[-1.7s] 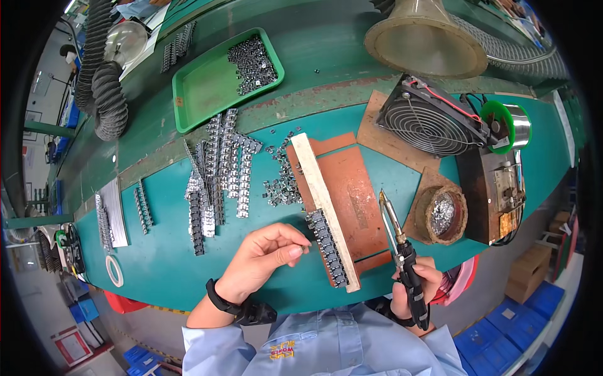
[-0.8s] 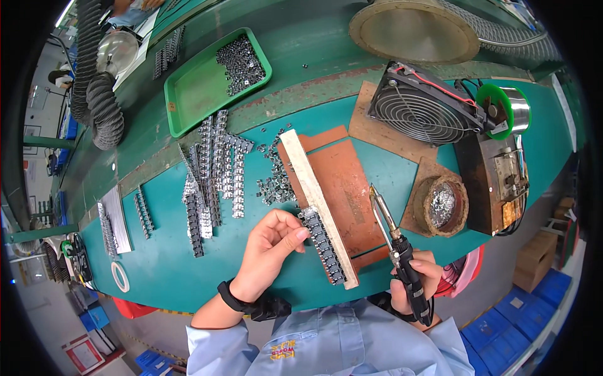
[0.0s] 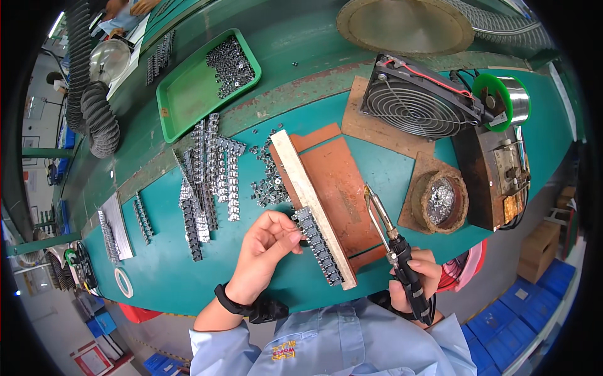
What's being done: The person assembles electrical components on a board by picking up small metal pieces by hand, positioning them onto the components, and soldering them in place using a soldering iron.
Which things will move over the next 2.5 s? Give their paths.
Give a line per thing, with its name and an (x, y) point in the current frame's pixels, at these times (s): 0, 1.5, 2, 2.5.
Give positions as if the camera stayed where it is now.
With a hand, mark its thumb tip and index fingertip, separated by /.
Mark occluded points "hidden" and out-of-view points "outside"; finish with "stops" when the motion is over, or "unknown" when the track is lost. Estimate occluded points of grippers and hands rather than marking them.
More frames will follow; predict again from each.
black soldering iron: (399, 252) (374, 281) (370, 279) (367, 280)
small metal piece: (301, 233) (313, 231) stops
left hand: (296, 235)/(291, 228) (301, 234)/(307, 241) stops
right hand: (388, 282)/(413, 262) (372, 305)/(387, 280) stops

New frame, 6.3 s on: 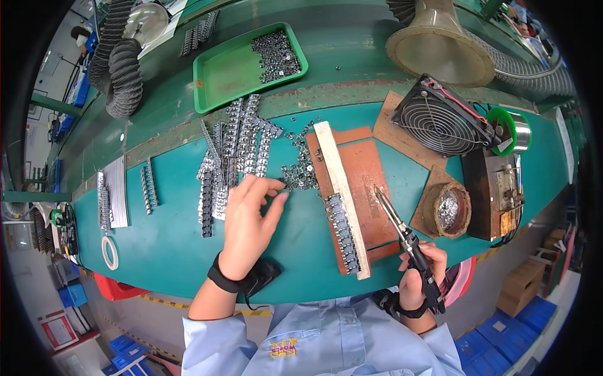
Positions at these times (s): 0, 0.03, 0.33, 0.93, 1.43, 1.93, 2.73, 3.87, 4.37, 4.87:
black soldering iron: (411, 246) (411, 246) (410, 245) (411, 245) (409, 246) (405, 248) (406, 247) (389, 271) stops
small metal piece: (288, 190) (288, 190) (294, 191) (315, 220) (321, 228) (329, 227) (331, 229) (334, 229) hidden hidden
left hand: (283, 199)/(279, 192) (283, 198)/(278, 189) (288, 199)/(286, 191) (307, 229)/(311, 216) (313, 231)/(317, 225) (322, 227)/(316, 222) (325, 229)/(318, 224) (329, 227)/(323, 212) unknown
right hand: (410, 278)/(421, 243) (410, 278)/(421, 243) (409, 279)/(421, 244) (408, 275)/(420, 244) (405, 276)/(418, 245) (402, 277)/(418, 251) (405, 282)/(416, 250) (389, 296)/(402, 269) stops

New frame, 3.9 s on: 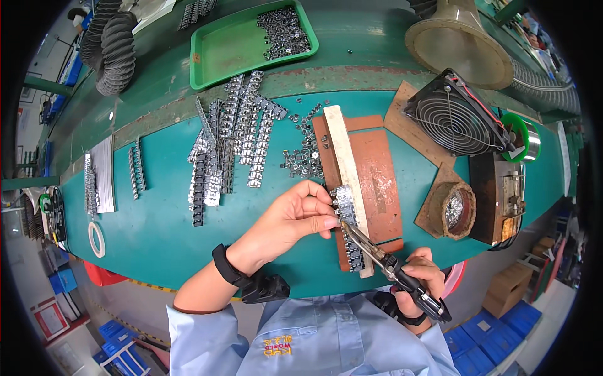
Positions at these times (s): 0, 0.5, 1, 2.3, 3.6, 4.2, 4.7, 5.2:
black soldering iron: (393, 270) (394, 271) (394, 269) (408, 255) stops
small metal piece: hidden hidden hidden (303, 177) (315, 213) (330, 229) (334, 232) (335, 232)
right hand: (392, 296)/(406, 269) (396, 297)/(411, 270) (396, 297)/(409, 270) (402, 289)/(419, 255) (400, 282)/(416, 254) (400, 287)/(417, 257) (397, 284)/(416, 260) (396, 283)/(416, 259)

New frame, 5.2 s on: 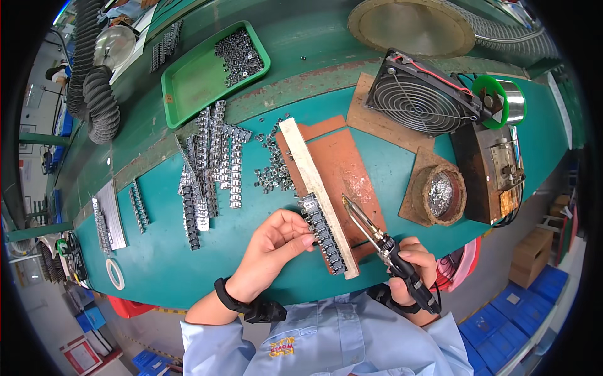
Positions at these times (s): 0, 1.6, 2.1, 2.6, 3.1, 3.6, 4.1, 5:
black soldering iron: (389, 251) (381, 275) (380, 275) (402, 240) stops
small metal piece: hidden hidden hidden hidden hidden (265, 196) (312, 247) (317, 246)
left hand: (310, 238)/(304, 227) (313, 237)/(305, 231) (312, 237)/(305, 231) (311, 238)/(303, 232) (251, 201)/(248, 190) (263, 205)/(258, 200) (307, 250)/(306, 239) (312, 246)/(304, 235)
right hand: (386, 280)/(403, 253) (384, 301)/(396, 276) (384, 300)/(394, 276) (395, 273)/(414, 240) (393, 274)/(412, 242) (392, 269)/(411, 242) (391, 270)/(410, 243) (390, 276)/(410, 248)

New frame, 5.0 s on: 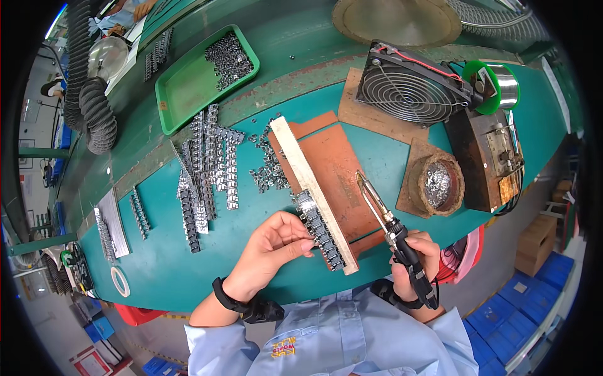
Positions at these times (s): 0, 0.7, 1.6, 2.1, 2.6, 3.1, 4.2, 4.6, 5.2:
black soldering iron: (397, 235) (380, 278) (379, 278) (404, 256) (403, 236) (401, 238) (397, 236) (395, 237) hidden
small metal piece: hidden hidden hidden hidden hidden (263, 188) (314, 249) (319, 248) (320, 249)
left hand: (309, 243)/(301, 232) (312, 242)/(303, 233) (312, 243)/(303, 234) (314, 243)/(304, 234) (308, 239)/(300, 231) (256, 196)/(254, 189) (308, 253)/(306, 244) (313, 249)/(304, 239) (313, 250)/(303, 240)
right hand: (391, 270)/(410, 240) (382, 305)/(395, 278) (384, 305)/(397, 278) (398, 289)/(415, 257) (396, 267)/(415, 237) (395, 268)/(413, 239) (389, 262)/(409, 240) (387, 263)/(408, 241) unknown

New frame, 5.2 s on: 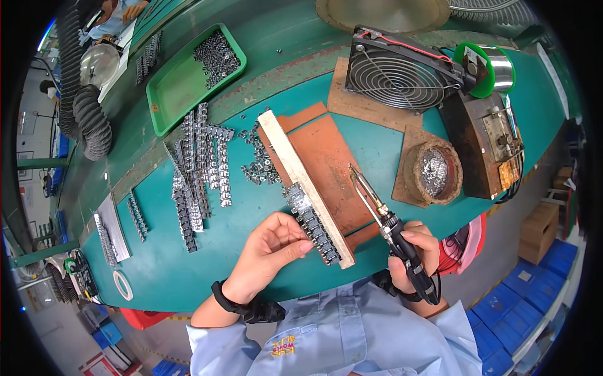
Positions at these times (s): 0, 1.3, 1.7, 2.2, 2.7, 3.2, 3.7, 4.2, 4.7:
black soldering iron: hidden (386, 274) (385, 276) (441, 237) (403, 224) (404, 224) (402, 224) (399, 223) (395, 222)
small metal piece: hidden hidden hidden hidden hidden (261, 183) (255, 184) (303, 245) (316, 248)
left hand: (308, 244)/(298, 235) (314, 245)/(302, 236) (314, 245)/(302, 236) (314, 244)/(303, 236) (300, 235)/(292, 226) (259, 189)/(254, 186) (254, 193)/(249, 189) (297, 250)/(297, 242) (310, 250)/(302, 243)

